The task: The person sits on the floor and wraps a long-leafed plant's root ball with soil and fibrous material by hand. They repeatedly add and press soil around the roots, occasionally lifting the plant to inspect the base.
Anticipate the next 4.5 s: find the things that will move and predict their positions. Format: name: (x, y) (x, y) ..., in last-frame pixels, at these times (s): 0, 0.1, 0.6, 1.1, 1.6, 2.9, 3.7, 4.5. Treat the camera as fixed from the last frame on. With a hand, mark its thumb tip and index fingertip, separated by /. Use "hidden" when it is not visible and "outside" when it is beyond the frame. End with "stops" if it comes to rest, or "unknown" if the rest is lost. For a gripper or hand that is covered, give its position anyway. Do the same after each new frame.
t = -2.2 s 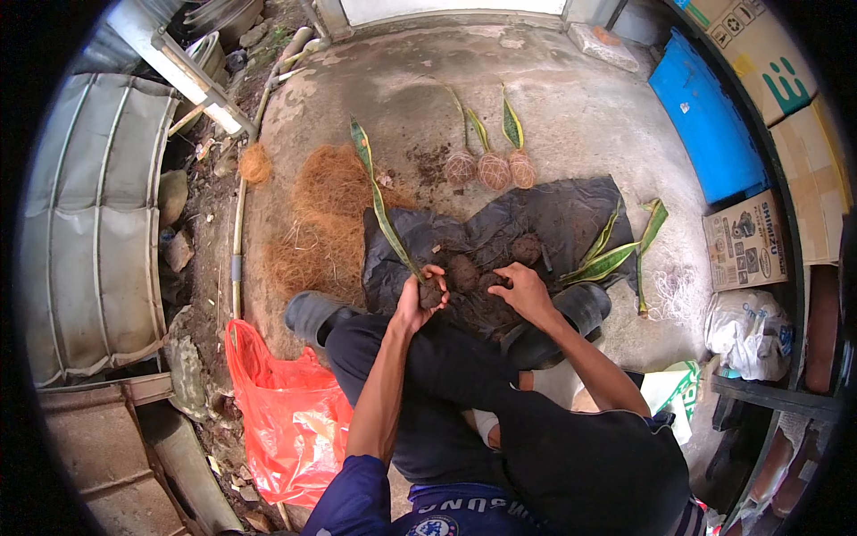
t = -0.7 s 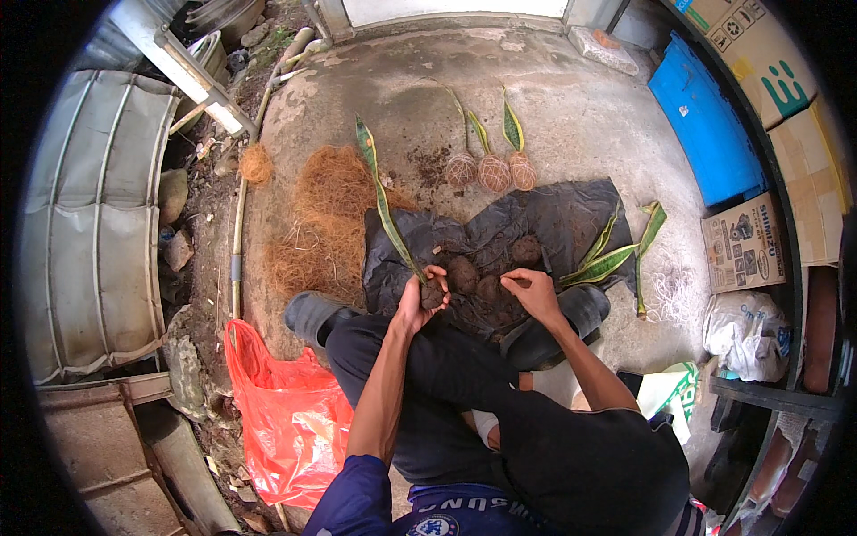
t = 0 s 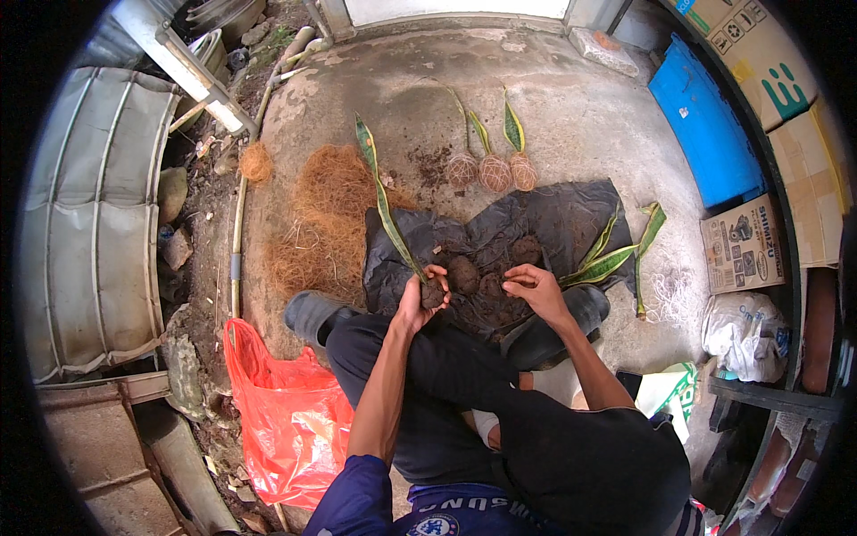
long snake plant leaf with soil root ball: (390, 228) (389, 228) (389, 228) (402, 230) (401, 231) (403, 236) (415, 244) (401, 241)
left hand: (428, 269)/(444, 273) (428, 270)/(443, 273) (428, 270)/(444, 273) (437, 273)/(452, 277) (440, 275)/(450, 280) (432, 273)/(462, 288) (442, 284)/(466, 298) (437, 275)/(449, 292)
right hand: (507, 285)/(506, 276) (508, 284)/(505, 278) (528, 257)/(527, 244) (517, 294)/(516, 282) (515, 277)/(501, 275) (451, 317)/(445, 299) (455, 338)/(448, 307) (455, 345)/(443, 307)

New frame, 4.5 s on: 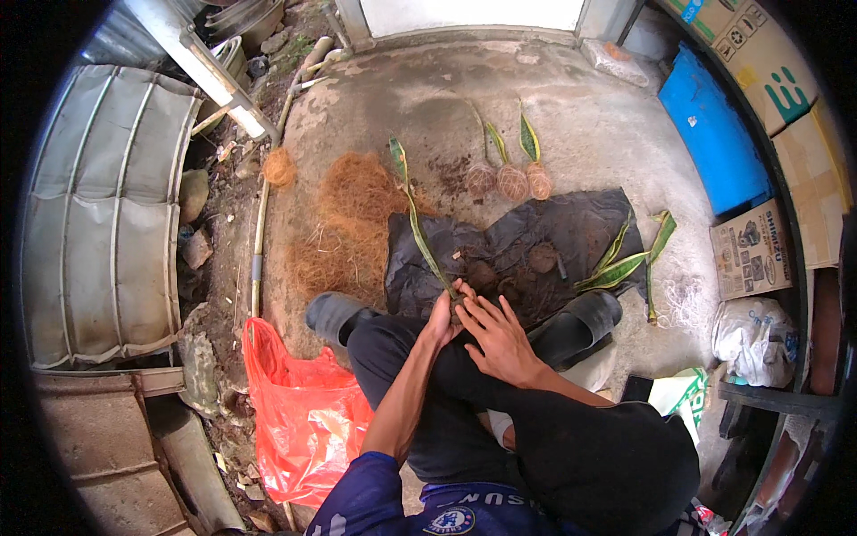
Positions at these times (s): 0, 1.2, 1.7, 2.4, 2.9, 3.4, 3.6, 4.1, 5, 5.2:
long snake plant leaf with soil root ball: (422, 245) (463, 238) (462, 239) (464, 239) (473, 241) (465, 241) (462, 238) (454, 238) (474, 223) (464, 288)
left hand: (456, 279)/(467, 295) (479, 285)/(486, 312) (478, 284)/(486, 311) (477, 287)/(486, 306) (476, 283)/(489, 303) (478, 284)/(488, 308) (474, 283)/(486, 305) (466, 286)/(483, 305) (499, 316)/(536, 323) (500, 339)/(543, 340)
right hand: (473, 345)/(462, 308) (489, 299)/(489, 297) (490, 296)/(496, 291) (485, 305)/(487, 303) (478, 311)/(487, 296) (473, 318)/(490, 293) (480, 311)/(489, 291) (495, 295)/(490, 284) (590, 412)/(571, 368) (576, 412)/(563, 375)

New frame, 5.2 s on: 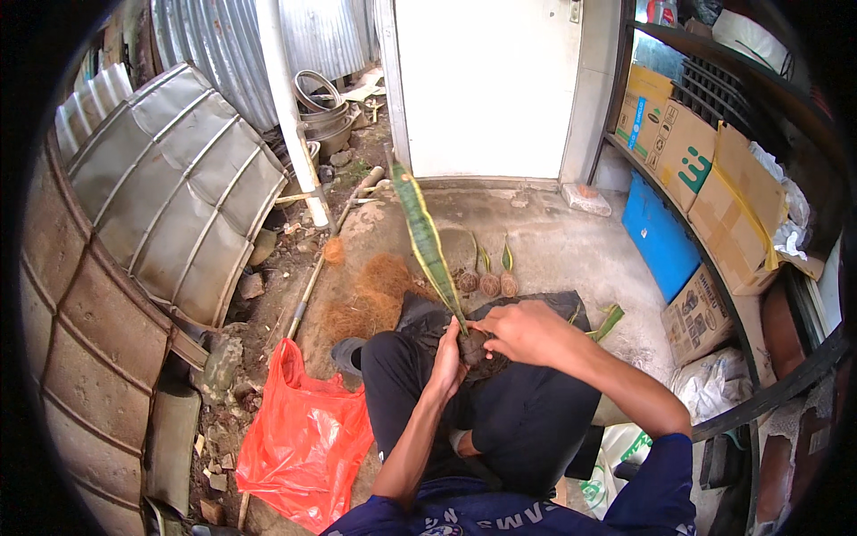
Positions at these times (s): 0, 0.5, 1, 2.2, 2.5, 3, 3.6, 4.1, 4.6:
long snake plant leaf with soil root ball: (437, 275) (438, 266) (467, 292) (439, 313) (440, 314) (434, 318) (437, 314) (440, 312) (444, 314)
left hand: (454, 317)/(480, 326) (441, 317)/(469, 318) (446, 338)/(463, 333) (438, 343)/(452, 352) (438, 344)/(453, 354) (434, 347)/(450, 355) (436, 347)/(451, 356) (438, 348)/(452, 356) (446, 349)/(458, 357)
right hand: (492, 348)/(482, 325) (467, 355)/(473, 321) (459, 363)/(469, 341) (481, 362)/(480, 346) (483, 364)/(485, 351) (487, 362)/(494, 352) (488, 353)/(497, 349) (497, 342)/(500, 342) (501, 339)/(504, 339)

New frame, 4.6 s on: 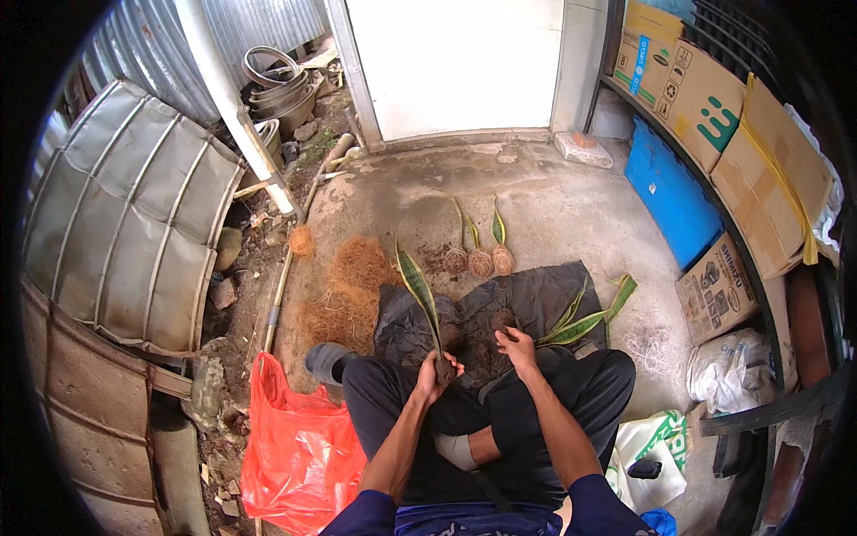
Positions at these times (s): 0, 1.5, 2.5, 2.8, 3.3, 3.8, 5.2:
long snake plant leaf with soil root ball: (428, 308) (447, 314) (420, 314) (422, 313) (433, 313) (442, 311) (461, 316)
left hand: (435, 348)/(449, 357) (445, 355)/(462, 363) (429, 350)/(445, 343) (429, 350)/(450, 347) (434, 351)/(458, 352) (441, 352)/(462, 356) (449, 352)/(469, 358)
right hand: (497, 331)/(501, 327) (489, 340)/(482, 332) (487, 343)/(482, 333) (494, 336)/(490, 330) (493, 336)/(486, 334) (487, 342)/(482, 336) (474, 357)/(473, 348)

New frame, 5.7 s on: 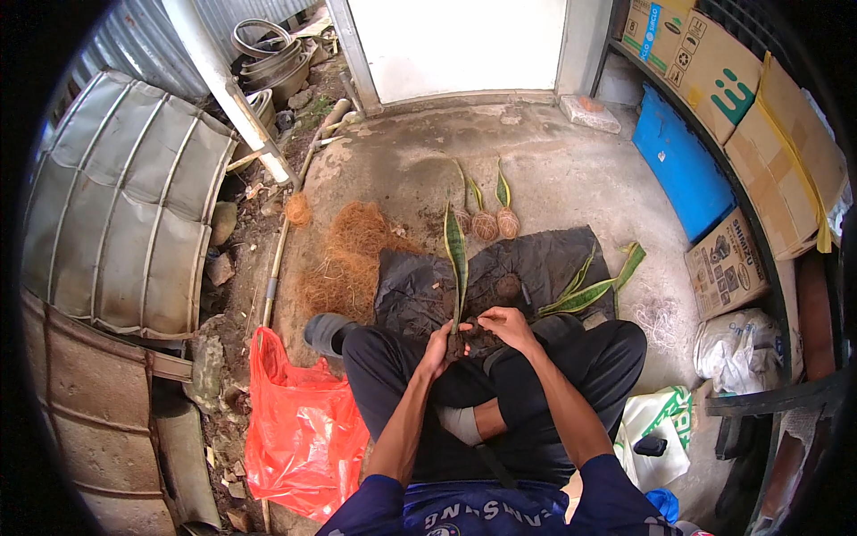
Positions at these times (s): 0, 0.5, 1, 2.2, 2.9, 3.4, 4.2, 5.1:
right hand: (480, 320)/(480, 318) (484, 316)/(482, 318) (496, 311)/(497, 296) (486, 313)/(484, 309) (490, 312)/(489, 306) (483, 318)/(479, 312) (490, 311)/(486, 304) (486, 317)/(481, 310)

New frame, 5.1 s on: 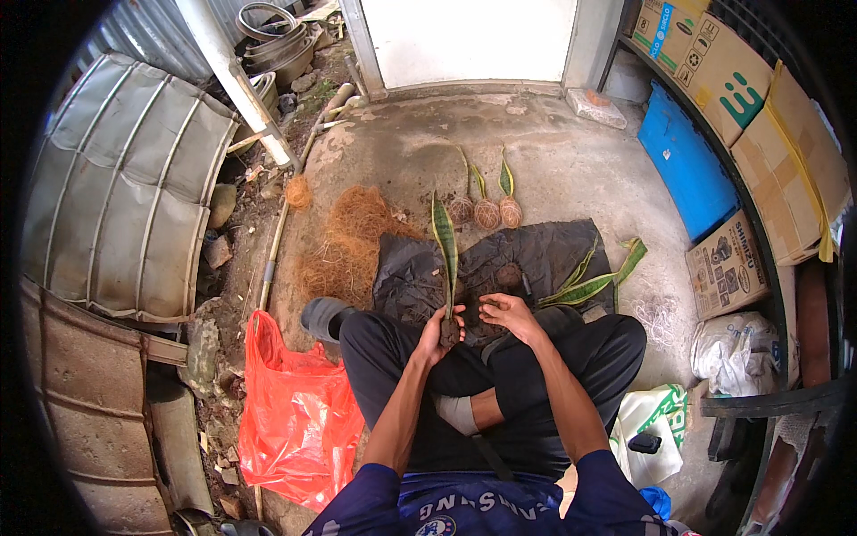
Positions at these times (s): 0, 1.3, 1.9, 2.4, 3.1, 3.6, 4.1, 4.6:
long snake plant leaf with soil root ball: (451, 267) (466, 269) (471, 269) (464, 269) (475, 270) (475, 270) (464, 269) (458, 267)
right hand: (486, 306)/(481, 298) (483, 310)/(478, 303) (479, 318)/(475, 301) (477, 318)/(474, 306) (473, 325)/(470, 318) (474, 322)/(472, 316) (485, 305)/(482, 301) (490, 299)/(489, 293)

